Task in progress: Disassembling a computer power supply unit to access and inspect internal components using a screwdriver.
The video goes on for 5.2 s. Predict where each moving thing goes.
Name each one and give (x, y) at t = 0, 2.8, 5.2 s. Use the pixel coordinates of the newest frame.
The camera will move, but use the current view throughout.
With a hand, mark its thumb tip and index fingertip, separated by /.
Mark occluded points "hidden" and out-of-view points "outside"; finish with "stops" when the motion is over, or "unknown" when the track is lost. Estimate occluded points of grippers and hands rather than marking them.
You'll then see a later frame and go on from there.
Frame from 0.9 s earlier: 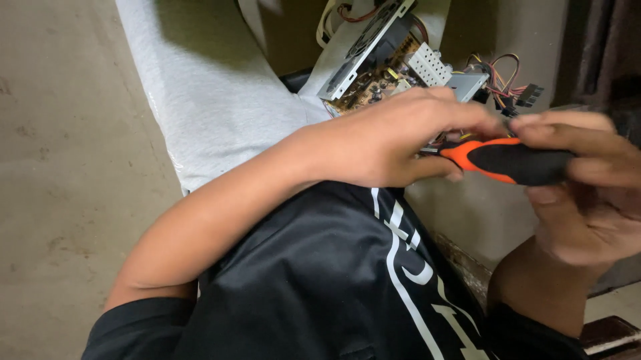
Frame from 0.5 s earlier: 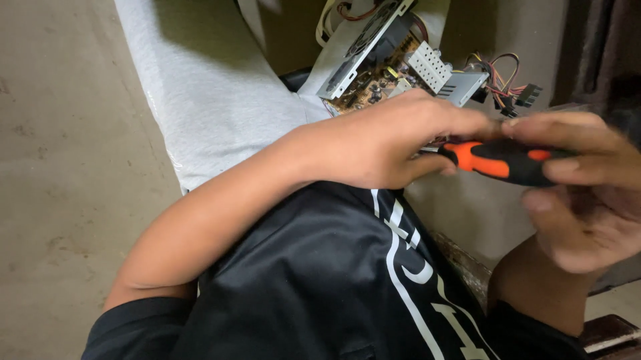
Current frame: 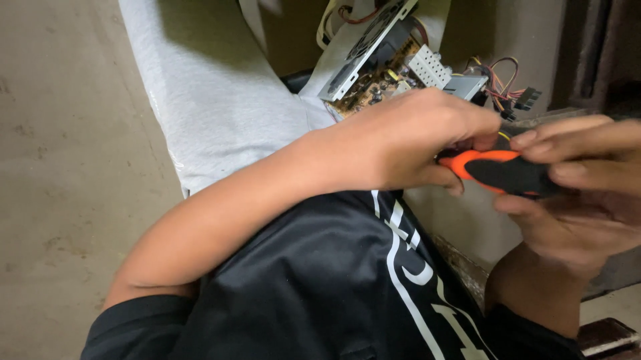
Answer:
orange and black screwdriver: (491, 170) (524, 218) outside
open power supply unit with wires: (403, 74) (412, 94) (419, 85)
left hand: (444, 191)/(475, 150) (436, 203)/(439, 210) (422, 178)/(441, 162)
right hand: (498, 203)/(563, 172) (478, 210)/(495, 183) outside

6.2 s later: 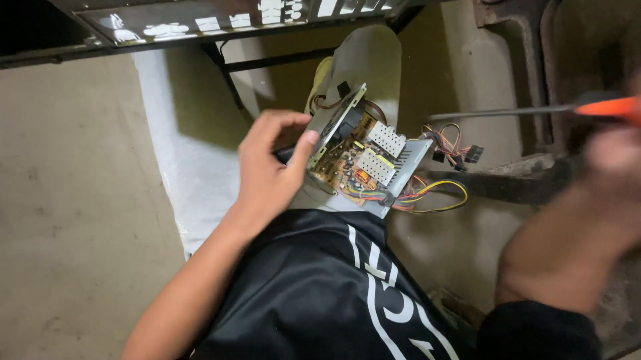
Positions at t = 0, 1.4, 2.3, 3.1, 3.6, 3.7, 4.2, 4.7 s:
orange and black screwdriver: (586, 109) (451, 76) (420, 67) (408, 85) (418, 78) (414, 80) (421, 88) (410, 78)
open power supply unit with wires: (366, 155) (374, 162) (373, 161) (373, 170) stops
left hand: (311, 137)/(306, 123) (360, 115)/(349, 96) (354, 119)/(351, 108) (344, 140)/(336, 120) (364, 127)/(371, 91) (367, 126)/(384, 99) (379, 121)/(380, 108) (374, 117)/(381, 99)
right hand: outside (515, 19)/(532, 3) (488, 42)/(471, 6) (410, 98)/(461, 41) (445, 67)/(487, 37) (451, 80)/(475, 36) (416, 87)/(476, 33) (418, 87)/(451, 47)

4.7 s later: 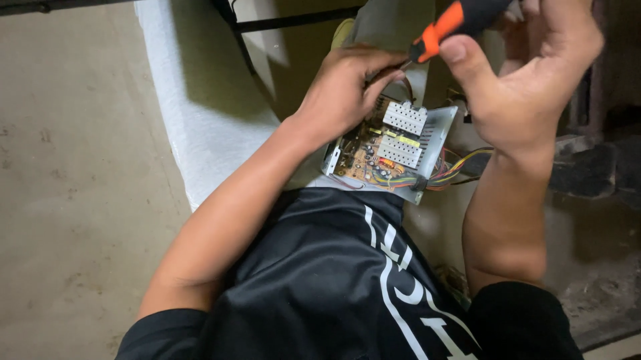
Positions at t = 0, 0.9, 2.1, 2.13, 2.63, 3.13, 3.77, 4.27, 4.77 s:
orange and black screwdriver: (441, 30) (437, 36) (434, 34) (435, 33) (441, 39) (453, 35) (470, 36) (563, 73) (636, 101)
left hand: (395, 81)/(404, 60) (397, 78)/(411, 61) (392, 77)/(403, 58) (396, 78)/(401, 61) (399, 79)/(395, 64) (401, 85)/(391, 67) (377, 87)/(387, 63) (383, 104)/(398, 74) (394, 96)/(400, 92)
right hand: (450, 42)/outside (457, 31)/outside (469, 27)/outside (463, 32)/outside (452, 43)/outside (427, 45)/outside (491, 34)/outside unknown

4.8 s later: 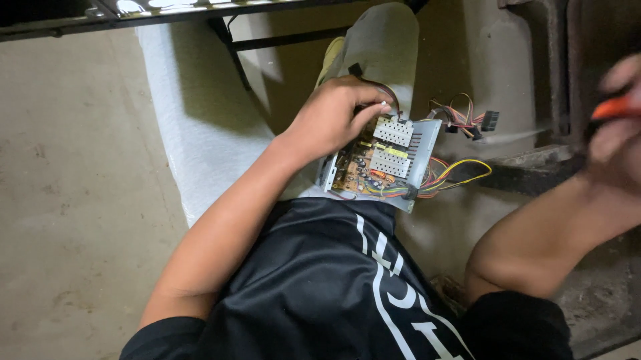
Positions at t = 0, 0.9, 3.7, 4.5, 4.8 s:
orange and black screwdriver: (606, 110) (410, 103) (625, 31) (535, 117) (522, 112)
left hand: (384, 110)/(389, 106) (377, 109)/(377, 109) (359, 110)/(355, 98) (350, 118)/(348, 89) (351, 116)/(348, 90)
right hand: (639, 74)/(610, 94) (391, 105)/(388, 99) (632, 37)/(629, 30) (603, 86)/(553, 102) (584, 74)/(541, 92)

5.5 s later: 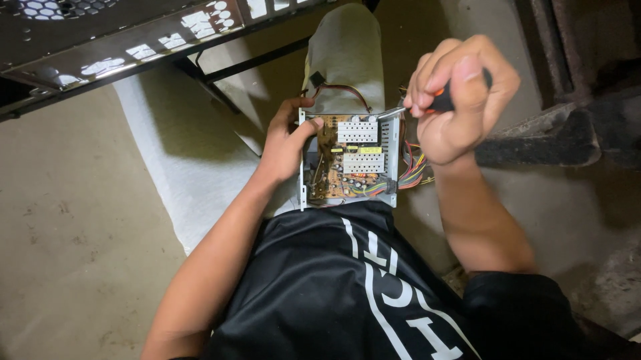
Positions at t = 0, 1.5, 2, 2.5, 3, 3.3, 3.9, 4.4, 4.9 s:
orange and black screwdriver: (439, 100) (404, 75) (407, 69) (409, 68) (410, 69) (410, 68) (410, 68) (403, 78) (400, 73)
open power supply unit with wires: (350, 158) (336, 157) stops
left hand: (315, 124)/(313, 104) (301, 123)/(299, 111) (301, 122)/(299, 108) stops
right hand: (464, 63)/(440, 84) (393, 84)/(417, 42) (391, 82)/(416, 43) (392, 78)/(419, 40) (393, 78)/(420, 41) (392, 80)/(419, 43) (392, 79)/(418, 42) (393, 101)/(404, 18) (384, 84)/(408, 36)

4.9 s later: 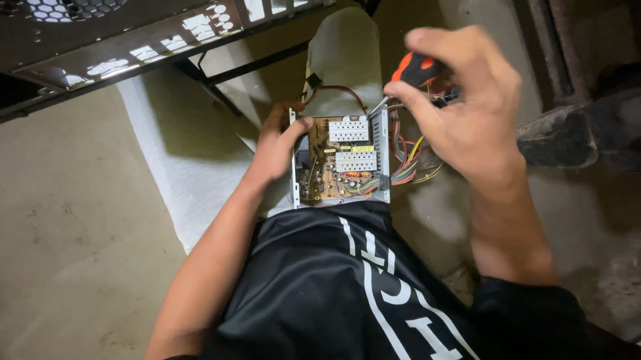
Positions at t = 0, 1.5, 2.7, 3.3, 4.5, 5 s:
orange and black screwdriver: (409, 74) (428, 53) (424, 48) (423, 48) (426, 56) (419, 48)
left hand: (306, 123)/(303, 110) (388, 99)/(397, 94) (392, 99)/(390, 97) (396, 109)/(390, 81) (384, 106)/(386, 99) (395, 113)/(376, 89)
right hand: (392, 86)/(416, 38) (465, 47)/outside (424, 65)/(446, 8) (423, 63)/(445, 7) (398, 77)/(430, 5) (402, 74)/outside

